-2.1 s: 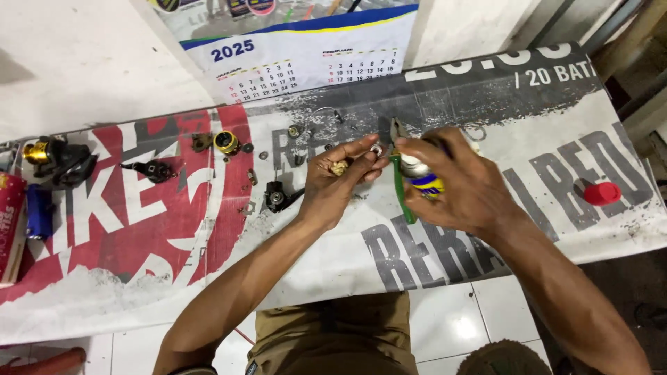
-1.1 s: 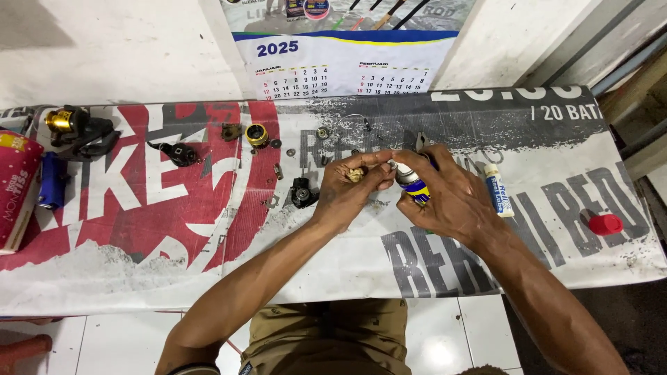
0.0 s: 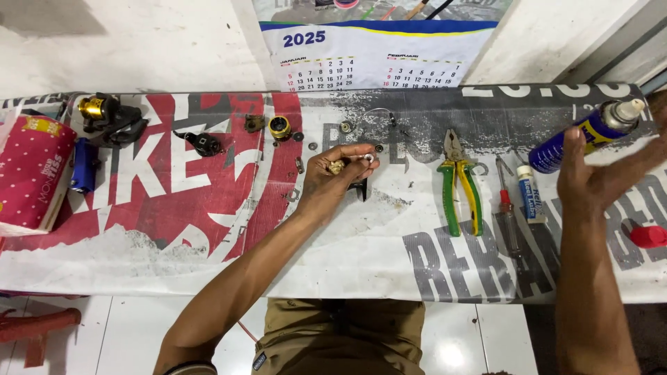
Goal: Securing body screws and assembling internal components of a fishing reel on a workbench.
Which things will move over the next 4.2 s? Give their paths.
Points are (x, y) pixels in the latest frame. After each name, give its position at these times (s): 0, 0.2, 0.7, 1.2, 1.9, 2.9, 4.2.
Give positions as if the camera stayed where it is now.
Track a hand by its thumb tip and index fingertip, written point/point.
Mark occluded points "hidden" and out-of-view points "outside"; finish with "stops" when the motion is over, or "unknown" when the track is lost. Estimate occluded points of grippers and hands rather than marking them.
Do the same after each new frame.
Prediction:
small silver ball bearing: (369, 158) (369, 158) (349, 161) (353, 174) (357, 190) hidden hidden
crumpled yellowish tissue wad: (336, 167) (334, 167) (313, 170) (324, 185) (328, 194) (333, 188) (270, 140)
left hand: (365, 163)/(368, 148) (366, 162)/(368, 143) (348, 162)/(346, 139) (354, 180)/(358, 167) (353, 189)/(353, 186) (363, 196)/(352, 186) (290, 124)/(293, 133)
right hand: (571, 132)/outside (449, 171)/(456, 151) (354, 160)/(349, 151) (357, 177)/(359, 178) (367, 188)/(368, 191) (360, 191)/(362, 193) (367, 176)/(362, 166)

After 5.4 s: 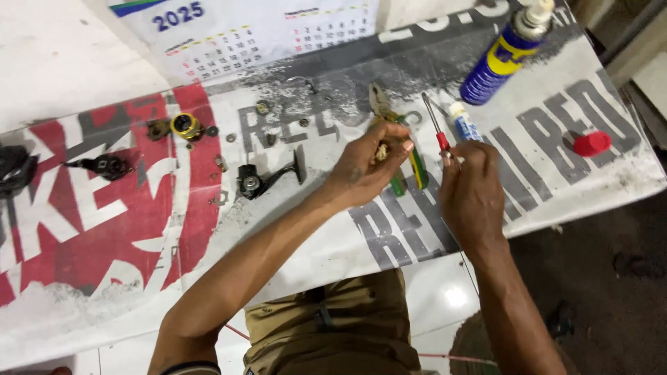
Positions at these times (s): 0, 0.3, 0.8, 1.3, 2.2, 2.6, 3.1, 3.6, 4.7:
small silver ball bearing: hidden (344, 174) (263, 148) (256, 158) (238, 196) (212, 210) (181, 228) (188, 235) (174, 247)
screwdriver with red and clear handle: (445, 148) (325, 160) (194, 197) (196, 206) (202, 218) (199, 225) hidden hidden hidden
crumpled yellowish tissue wad: (381, 152) (342, 166) (271, 190) (190, 218) hidden hidden hidden hidden hidden
left hand: (409, 143)/(407, 133) (315, 153)/(350, 152) (214, 199)/(221, 172) (209, 201)/(222, 186) (213, 215)/(219, 217) (216, 218)/(222, 219) (155, 228)/(198, 235) (199, 234)/(217, 215) (208, 244)/(215, 218)
right hand: (450, 157)/(456, 155) (345, 180)/(351, 172) (269, 152)/(276, 148) (263, 161)/(264, 153) (242, 196)/(233, 189) (230, 209)/(216, 206) (145, 269)/(102, 235) (159, 256)/(148, 241) (139, 276)/(132, 266)

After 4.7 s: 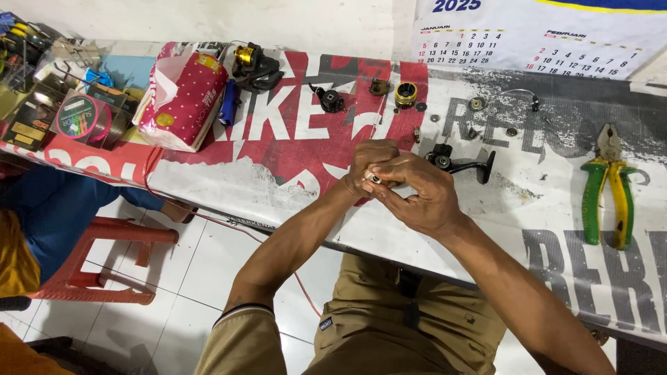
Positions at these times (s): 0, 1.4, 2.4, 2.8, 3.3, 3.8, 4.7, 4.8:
small silver ball bearing: (374, 178) hidden hidden (440, 175) (438, 176) (435, 176) hidden hidden
left hand: (382, 191)/(390, 174) (428, 164)/(404, 175) (420, 157)/(400, 174) stops
right hand: (369, 183)/(372, 172) (446, 177)/(443, 187) (436, 180)/(439, 175) (433, 180)/(440, 163) (431, 178)/(434, 173) (433, 178)/(427, 166) (427, 176)/(432, 169) (436, 185)/(433, 176)

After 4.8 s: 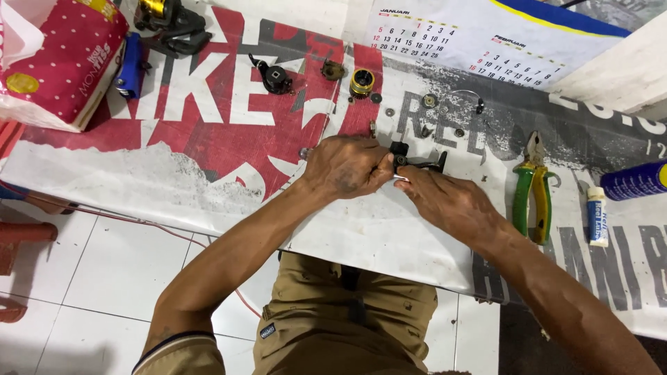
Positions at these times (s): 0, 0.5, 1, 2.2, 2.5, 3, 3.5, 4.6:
small silver ball bearing: hidden hidden (409, 183) (406, 178) (407, 178) (404, 176) (401, 175) (348, 171)
left hand: (389, 155)/(362, 174) (389, 155)/(365, 169) (391, 157)/(364, 175) (387, 153)/(362, 171) (389, 154)/(363, 171) (388, 154)/(361, 171) (386, 147)/(358, 170) (344, 175)/(348, 157)
right hand: (405, 186)/(401, 176) (411, 190)/(405, 172) (398, 183)/(402, 174) (396, 192)/(402, 170) (397, 184)/(400, 164) (401, 186)/(398, 174) (396, 186)/(395, 171) (339, 182)/(351, 164)

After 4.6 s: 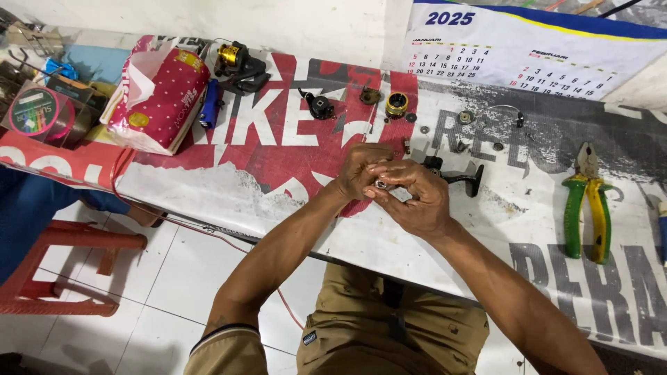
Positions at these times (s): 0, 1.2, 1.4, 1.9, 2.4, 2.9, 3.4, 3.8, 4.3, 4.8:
small silver ball bearing: (380, 184) (359, 174) (360, 173) (357, 173) (354, 172) (355, 173) (378, 176) (397, 178) (421, 180) hidden
left hand: (378, 189)/(383, 174) (352, 182)/(374, 167) (348, 173)/(376, 145) (357, 182)/(374, 161) (365, 172)/(373, 160) (370, 165)/(370, 164) (380, 146)/(370, 165) (400, 160)/(382, 170) (401, 160)/(386, 172) (405, 163)/(390, 174)
right hand: (368, 192)/(378, 176) (355, 179)/(357, 164) (350, 181)/(357, 166) (344, 179)/(358, 170) (356, 179)/(351, 163) (350, 179)/(351, 162) (383, 177)/(381, 163) (420, 178)/(420, 181) (418, 186)/(415, 173) (421, 183)/(423, 179)

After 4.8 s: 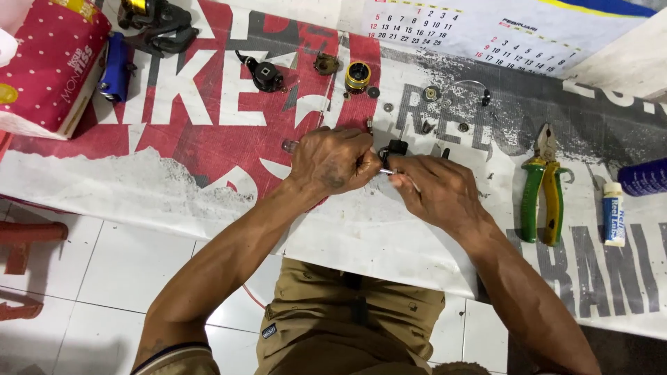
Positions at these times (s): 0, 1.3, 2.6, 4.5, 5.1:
screwdriver with red and clear handle: (338, 160) (358, 172) (366, 134) (307, 154) (303, 157)
left hand: (371, 150)/(354, 162) (387, 174)/(387, 171) (393, 147)/(390, 148) (330, 148)/(318, 154) (326, 155)/(317, 155)
right hand: (391, 176)/(392, 169) (411, 165)/(408, 167) (407, 158)/(417, 135) unknown

